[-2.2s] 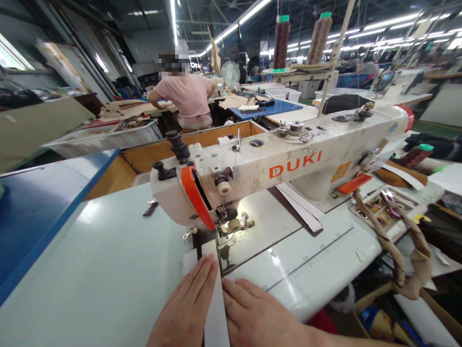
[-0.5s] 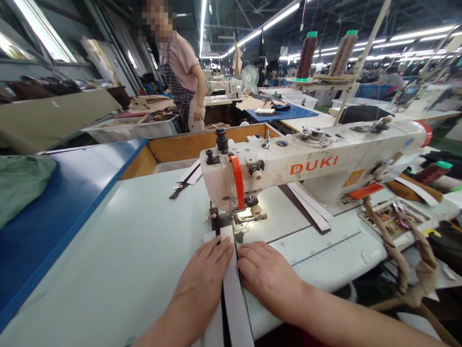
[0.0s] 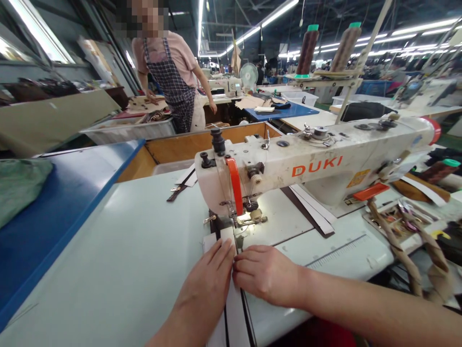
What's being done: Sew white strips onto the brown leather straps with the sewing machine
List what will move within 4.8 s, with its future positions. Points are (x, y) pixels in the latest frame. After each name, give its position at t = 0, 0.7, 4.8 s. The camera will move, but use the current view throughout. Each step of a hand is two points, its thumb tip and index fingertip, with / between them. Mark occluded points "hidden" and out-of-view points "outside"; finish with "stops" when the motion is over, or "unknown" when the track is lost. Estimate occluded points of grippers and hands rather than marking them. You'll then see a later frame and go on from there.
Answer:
brown leather zipper strap: (225, 299) (230, 274) (229, 265)
white strip: (235, 294) (239, 275) (240, 264)
left hand: (223, 270)/(237, 251) (230, 249)/(242, 234) unknown
right hand: (236, 281)/(243, 284) (238, 258)/(245, 262) (266, 328)/(265, 327)

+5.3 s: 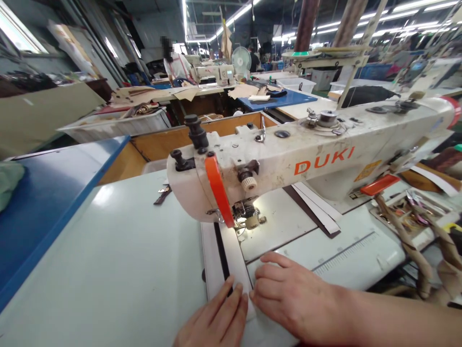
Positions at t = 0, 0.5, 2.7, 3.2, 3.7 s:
brown leather zipper strap: (222, 253) (216, 231) outside outside outside
white strip: (234, 254) (230, 239) hidden hidden hidden
right hand: (260, 308)/(262, 311) (242, 252)/(247, 255) outside/(190, 320) (214, 327)/(205, 283) (219, 299)/(217, 273)

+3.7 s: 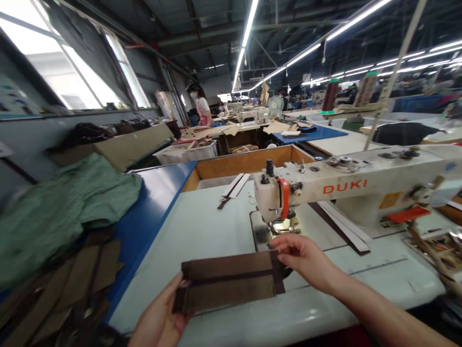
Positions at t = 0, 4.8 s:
brown leather zipper strap: (230, 280) (226, 191)

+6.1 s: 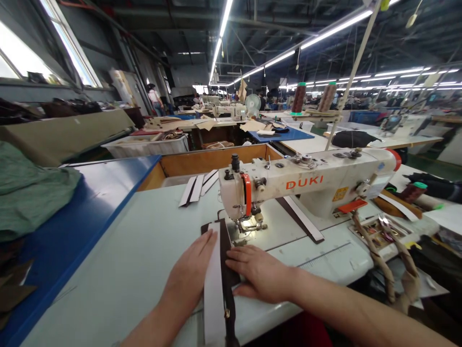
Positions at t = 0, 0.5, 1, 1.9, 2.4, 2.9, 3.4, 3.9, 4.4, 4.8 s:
brown leather zipper strap: (227, 275) (226, 269) (232, 290) (226, 279) (226, 274) (226, 271) (225, 274) (225, 287) (230, 284) (236, 273)
white strip: (214, 284) (220, 271) (226, 291) (233, 281) (234, 276) (234, 273) (234, 275) (235, 284) (240, 283) (246, 274)
left hand: (205, 259)/(215, 238) (212, 257)/(222, 238) (217, 277)/(230, 258) (222, 269)/(235, 249) (222, 268)/(235, 248) (222, 269)/(237, 244) (221, 267)/(234, 248) (220, 261)/(235, 248) (231, 260)/(240, 249) (236, 248)/(245, 239)
right hand: (233, 295)/(225, 264) (227, 276)/(226, 273) (233, 312)/(232, 297) (235, 320)/(235, 305) (236, 308)/(236, 302) (237, 307)/(239, 305) (236, 305)/(237, 301) (235, 273)/(238, 274) (240, 271)/(246, 275) (244, 260)/(248, 263)

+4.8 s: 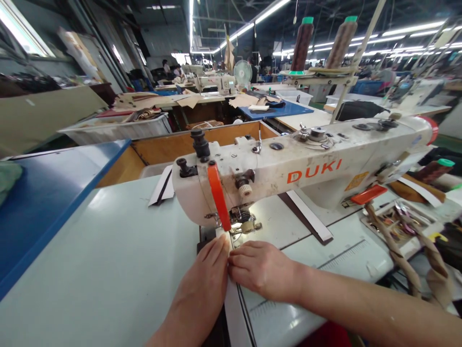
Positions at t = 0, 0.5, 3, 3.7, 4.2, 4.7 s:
brown leather zipper strap: (220, 299) (220, 296) (214, 291) (212, 286) (212, 288) (210, 257)
white strip: (233, 297) (233, 294) (235, 283) (233, 282) (232, 281) (229, 259)
left hand: (220, 264)/(233, 246) (221, 256)/(232, 243) outside unknown
right hand: (231, 278)/(237, 279) (229, 270)/(236, 273) outside/(259, 341) outside outside (250, 299)/(253, 302)

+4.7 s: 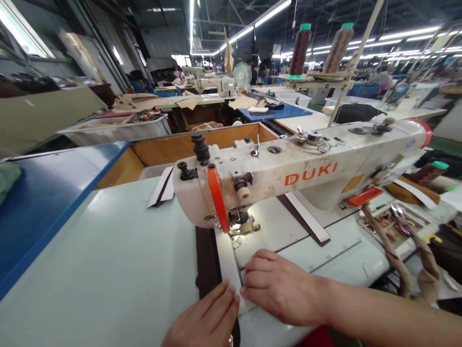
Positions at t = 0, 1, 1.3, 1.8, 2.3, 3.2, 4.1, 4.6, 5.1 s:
brown leather zipper strap: (209, 258) (210, 251) (193, 259) (185, 271) (200, 332) (220, 296) (212, 281) (220, 262) (220, 273)
white strip: (229, 260) (221, 236) (208, 249) (197, 259) (174, 330) (199, 305) (194, 283) (204, 273) (199, 260)
white strip: (308, 218) (308, 218) (308, 218) (308, 218) (308, 218) (308, 218) hidden hidden outside
left hand: (224, 321)/(240, 306) (216, 242)/(225, 234) (196, 323)/(219, 301) (197, 320)/(218, 310) (171, 343)/(166, 318) (199, 214)/(198, 213) (201, 338)/(210, 303) unknown
right hand: (249, 300)/(252, 303) (234, 244)/(240, 250) (240, 250)/(237, 252) (261, 331)/(245, 328) outside (206, 292)/(213, 292) unknown

